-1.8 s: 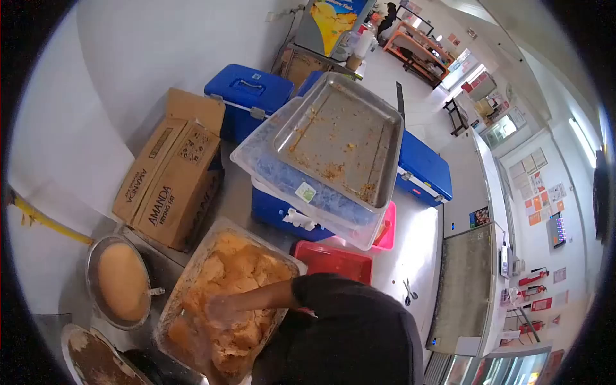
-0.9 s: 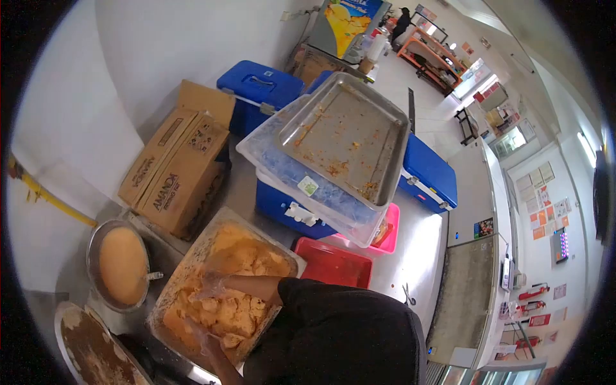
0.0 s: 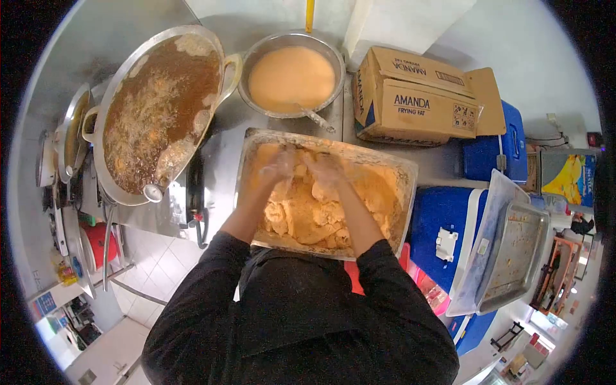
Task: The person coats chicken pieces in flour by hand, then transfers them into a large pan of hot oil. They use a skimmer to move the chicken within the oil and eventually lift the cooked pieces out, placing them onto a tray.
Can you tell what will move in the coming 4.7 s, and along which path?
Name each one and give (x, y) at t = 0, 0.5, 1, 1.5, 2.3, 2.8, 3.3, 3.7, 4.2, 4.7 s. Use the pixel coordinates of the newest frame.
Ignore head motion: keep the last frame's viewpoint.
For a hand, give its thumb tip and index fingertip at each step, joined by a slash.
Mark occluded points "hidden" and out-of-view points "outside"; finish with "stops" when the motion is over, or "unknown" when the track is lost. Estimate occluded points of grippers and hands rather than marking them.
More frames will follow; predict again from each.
flour-coated raw chicken pieces: (306, 208) (314, 199) (316, 205) (321, 189) (316, 202) (317, 202) (309, 202) (309, 202) (318, 199) (316, 198)
left hand: (291, 165)/(290, 154) (267, 202)/(263, 196) (292, 211)/(298, 197) (314, 203)/(307, 189) (311, 161)/(311, 154) (268, 210)/(265, 198) (267, 190)/(270, 188) (292, 161)/(297, 157) (270, 198)/(265, 192) (274, 229)/(276, 225)
right hand: (309, 162)/(316, 157) (358, 211)/(366, 202) (354, 216)/(356, 214) (305, 221)/(309, 216) (334, 166)/(337, 159) (347, 230)/(347, 210) (320, 169)/(319, 161) (306, 168)/(305, 168) (386, 199)/(392, 197) (343, 243)/(353, 247)

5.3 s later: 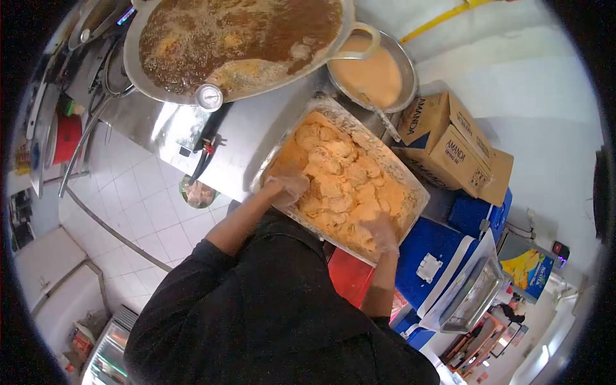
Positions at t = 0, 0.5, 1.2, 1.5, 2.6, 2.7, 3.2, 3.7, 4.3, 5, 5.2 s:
flour-coated raw chicken pieces: (339, 179) (338, 178) (348, 186) (347, 185) (349, 186) (348, 184) (353, 189) (353, 189) (342, 185) (346, 180) (342, 180)
left hand: (293, 195)/(291, 192) (292, 176)/(292, 169) (321, 149)/(324, 136) (341, 145)/(345, 134) (324, 144)/(327, 128) (329, 142)/(331, 129) (351, 166)/(350, 152) (322, 173)/(316, 176) (337, 177)/(332, 174) (313, 176)/(308, 161) (328, 172)/(316, 170)
right hand: (359, 217)/(364, 211) (323, 165)/(322, 158) (383, 181)/(390, 177) (376, 169)/(377, 167) (401, 172)/(397, 180) (398, 167)/(392, 173) (367, 180)/(366, 165) (393, 187)/(400, 181) (361, 182)/(361, 178) (389, 197)/(394, 194) (370, 187)/(375, 188)

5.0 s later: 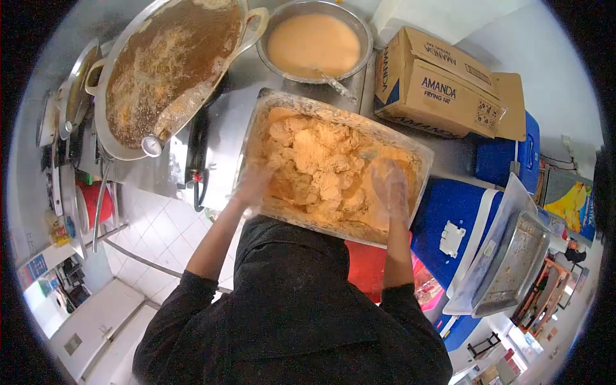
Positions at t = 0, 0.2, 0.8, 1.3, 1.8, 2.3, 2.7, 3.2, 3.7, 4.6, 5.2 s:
flour-coated raw chicken pieces: (316, 166) (317, 166) (316, 165) (321, 165) (331, 171) (328, 169) (326, 157) (330, 169) (329, 172) (322, 171) (327, 171)
left hand: (279, 174)/(275, 159) (291, 165)/(288, 165) (314, 181)/(304, 164) (274, 175)/(271, 156) (287, 167)/(283, 151) (324, 156)/(325, 160) (338, 174)/(330, 159) (297, 118)/(290, 113) (332, 139)/(330, 128) (305, 141)/(298, 130) (296, 174)/(292, 151)
right hand: (372, 169)/(381, 164) (353, 164)/(364, 163) (330, 170)/(330, 158) (379, 173)/(384, 164) (372, 216)/(378, 213) (351, 181)/(345, 182) (341, 190)/(345, 182) (393, 152)/(398, 152) (351, 150)/(357, 135) (354, 138)/(339, 134) (370, 177)/(375, 165)

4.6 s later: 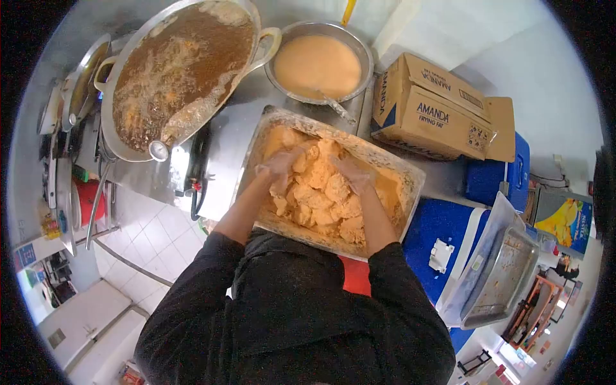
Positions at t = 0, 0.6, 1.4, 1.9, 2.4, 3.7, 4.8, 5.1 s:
left hand: (304, 159)/(298, 147) (295, 190)/(293, 167) (285, 186)/(286, 166) (357, 191)/(363, 195) (374, 201)/(380, 202) (372, 202)/(378, 202) (345, 169)/(352, 178) (363, 197)/(362, 201)
right hand: (350, 158)/(336, 154) (364, 196)/(369, 184) (360, 207)/(357, 187) (353, 198)/(361, 183) unknown

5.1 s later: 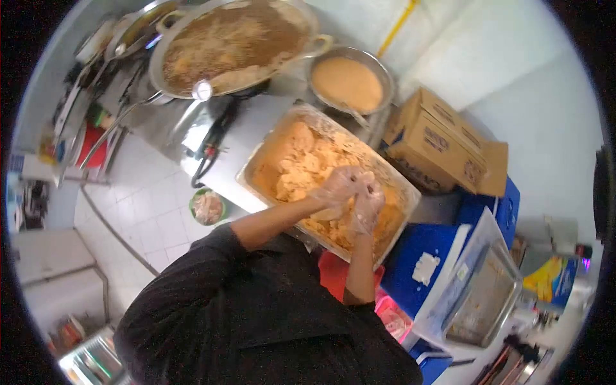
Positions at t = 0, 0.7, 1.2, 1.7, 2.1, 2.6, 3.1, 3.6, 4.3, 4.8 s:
small wire mesh skimmer: (149, 91) (149, 91) (149, 91) (149, 91) (149, 91) (149, 91) (149, 91) (149, 91) (134, 93) (134, 99)
left hand: (368, 180)/(365, 187) (366, 170)/(365, 167) (350, 163)/(358, 171) (237, 167)/(261, 173) (160, 224)/(172, 227) (164, 303)/(172, 303) (133, 261)/(139, 263) (97, 197)/(100, 203) (95, 215)/(96, 221) (98, 175)/(99, 180)
right hand: (362, 180)/(360, 183) (355, 184)/(358, 173) (361, 182)/(368, 167) (307, 186)/(319, 176) (255, 208)/(255, 205) (177, 208)/(182, 208) (126, 157)/(131, 158) (114, 110)/(117, 118) (99, 118)/(98, 122) (99, 123)/(101, 129)

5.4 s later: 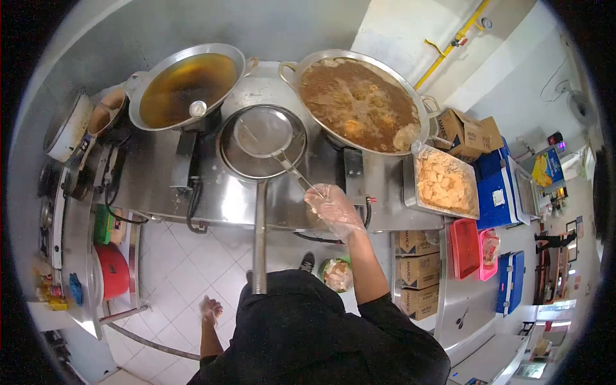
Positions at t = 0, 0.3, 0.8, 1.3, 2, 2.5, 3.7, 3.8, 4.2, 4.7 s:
small wire mesh skimmer: (278, 154) (363, 104) (407, 116) (391, 115) (364, 104) (366, 102) (375, 96) (368, 85) (270, 45) (209, 81)
golden fried chicken pieces: hidden hidden hidden hidden hidden (352, 86) (353, 85) (342, 72) (229, 45) (178, 90)
left hand: (204, 295)/(212, 304) (227, 297)/(236, 305) (233, 306)/(243, 312) (231, 312)/(243, 317) (231, 311)/(242, 314) (227, 302)/(237, 308) (225, 299)/(234, 304) (226, 299)/(235, 306) (227, 313)/(234, 319) (233, 335)/(242, 338)
right hand: (312, 198)/(313, 199) (407, 149)/(403, 149) (437, 120)/(438, 118) (413, 121)/(416, 123) (390, 115)/(389, 117) (399, 120)/(398, 124) (404, 120)/(408, 126) (395, 105)/(401, 113) (291, 56)/(299, 60) (211, 83)/(218, 82)

